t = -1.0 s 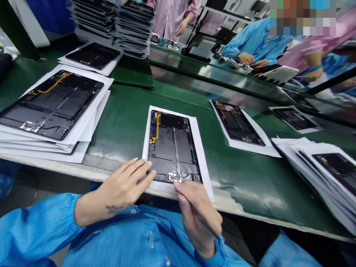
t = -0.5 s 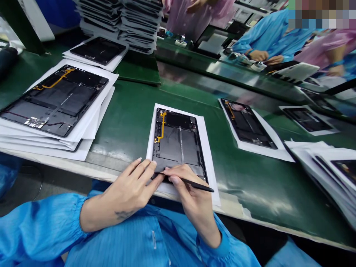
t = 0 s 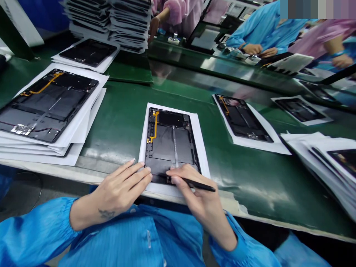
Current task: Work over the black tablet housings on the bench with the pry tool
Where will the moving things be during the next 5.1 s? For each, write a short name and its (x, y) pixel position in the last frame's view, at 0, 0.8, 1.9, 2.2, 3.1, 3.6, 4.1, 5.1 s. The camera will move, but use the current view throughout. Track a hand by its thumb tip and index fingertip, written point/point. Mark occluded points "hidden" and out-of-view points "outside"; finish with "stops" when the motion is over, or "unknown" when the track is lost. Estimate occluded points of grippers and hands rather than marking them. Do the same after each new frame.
black pry tool: (192, 182) (205, 207) (200, 201) (220, 209) (221, 194) (221, 187) (243, 134) (203, 168)
black tablet housing on white sheet: (172, 145) (172, 145) (172, 145) (172, 145) (142, 123) (39, 102) stops
black tablet housing on white sheet: (242, 118) (242, 118) (242, 118) (242, 118) (242, 118) (242, 118) (239, 112) (208, 128)
left hand: (137, 183)/(150, 176) (143, 171)/(161, 167) (141, 178)/(160, 176) (149, 179)/(162, 175) (125, 99)/(121, 104) (14, 68)/(4, 61) (134, 123)/(141, 111) (227, 121)/(202, 128)
right hand: (174, 177)/(167, 178) (185, 192)/(177, 188) (183, 187)/(174, 188) (195, 192)/(187, 189) unknown

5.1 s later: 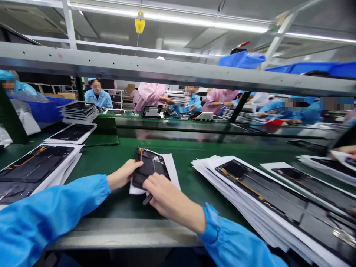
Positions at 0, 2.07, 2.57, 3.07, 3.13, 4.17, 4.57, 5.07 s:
black pry tool: (148, 199) (173, 196) (139, 223) (150, 212) (151, 208) (123, 213) stops
black tablet housing on white sheet: (151, 168) (139, 189) (136, 187) stops
left hand: (150, 161)/(146, 168) (122, 158)/(123, 157) (109, 203)/(112, 206) (111, 202)/(111, 207) (111, 201)/(110, 207) (110, 202)/(110, 206) (111, 203)/(111, 207) (112, 199)/(110, 206)
right hand: (151, 193)/(146, 193) (163, 194)/(159, 197) (127, 215)/(121, 212) (137, 206)/(129, 204) (140, 203)/(129, 198) (118, 203)/(118, 214) stops

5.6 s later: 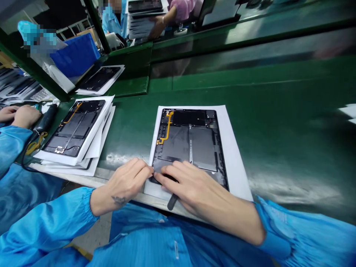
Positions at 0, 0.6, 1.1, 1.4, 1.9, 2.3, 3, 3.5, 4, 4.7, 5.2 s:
black pry tool: (173, 200) (171, 202) (177, 175) (176, 174) (164, 169) (164, 172) (213, 227) (196, 249) (222, 246) (194, 204) (223, 203)
left hand: (148, 175)/(152, 175) (138, 179)/(149, 172) (144, 183)/(150, 178) (144, 193)/(156, 190) (142, 197)/(154, 190) (143, 196)/(153, 189) (139, 187)/(152, 182) (145, 193)/(157, 184) (149, 191)/(163, 184) (149, 197)/(160, 187) (163, 192)/(171, 188)
right hand: (169, 181)/(156, 178) (166, 182)/(155, 178) (163, 186)/(161, 163) (160, 181)/(165, 186) (151, 184)/(165, 182) (156, 183)/(167, 185) (193, 201)/(169, 191) (179, 212)/(165, 199) (190, 205)/(175, 197) (178, 191)/(167, 190) (200, 193)/(189, 193)

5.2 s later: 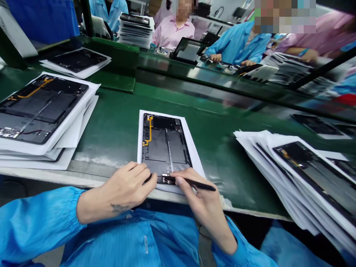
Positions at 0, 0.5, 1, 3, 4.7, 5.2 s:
black pry tool: (192, 182) (183, 215) (214, 200) hidden hidden (317, 119)
black tablet housing on white sheet: (317, 177) (317, 177) (317, 177) (317, 177) hidden (247, 119)
stack of tablet housings with white sheets: (303, 185) (303, 185) (303, 185) (303, 185) hidden (239, 130)
left hand: (148, 180)/(153, 176) (152, 181)/(157, 175) (134, 152)/(144, 138) (170, 154)/(175, 148) unknown
right hand: (176, 178)/(169, 178) (171, 195)/(160, 187) (192, 184)/(184, 180) (290, 253)/(272, 228) unknown

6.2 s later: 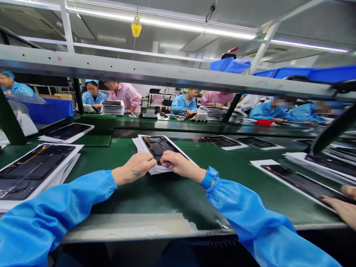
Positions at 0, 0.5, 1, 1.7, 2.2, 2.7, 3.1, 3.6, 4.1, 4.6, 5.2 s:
black pry tool: (169, 165) (169, 155) (179, 164) (119, 240) (117, 247) (110, 250) (107, 245) (109, 248) (92, 238) (99, 229) (96, 232)
black tablet housing on white sheet: (161, 148) (158, 142) (154, 150) (119, 191) stops
left hand: (152, 165)/(154, 169) (153, 150)/(150, 155) (142, 143)/(143, 142) (83, 214)/(88, 213) (84, 236)/(88, 238) (83, 220)/(91, 220) (86, 220)/(92, 214) (95, 209)/(89, 218) (91, 217)/(88, 219) (84, 212)/(89, 210) (85, 214)/(86, 215)
right hand: (165, 162)/(163, 168) (163, 156)/(163, 159) (170, 159)/(163, 160) (109, 235)/(102, 230) (100, 237)/(101, 229) (99, 233)/(96, 225) (102, 232)/(95, 225) (98, 235)/(100, 223) (97, 218)/(94, 222) (102, 217)/(92, 221) (97, 215)/(90, 213)

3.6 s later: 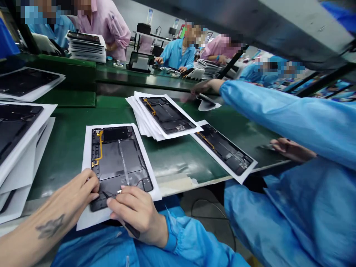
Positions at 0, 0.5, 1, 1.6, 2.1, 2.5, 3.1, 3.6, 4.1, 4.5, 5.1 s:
black pry tool: (128, 226) (104, 218) (109, 206) (107, 213) (104, 224) (102, 224) (114, 200) (95, 182) (93, 182) (99, 183) hidden
left hand: (97, 186)/(93, 195) (95, 195)/(92, 196) (85, 194)/(91, 190) (88, 195)/(89, 196) (83, 201)/(91, 197) (75, 210)/(84, 196) (82, 214)/(90, 200) (77, 221)/(87, 212) (74, 225)/(87, 212) (79, 225)/(89, 212) (77, 212)/(88, 198)
right hand: (112, 217)/(110, 203) (104, 197)/(100, 200) (109, 192)/(98, 200) (104, 194)/(94, 194) (106, 198)/(93, 200) (103, 201)/(92, 199) (100, 199)/(95, 193) (88, 206)/(100, 200) (79, 209)/(100, 199) (89, 203)/(105, 198) unknown

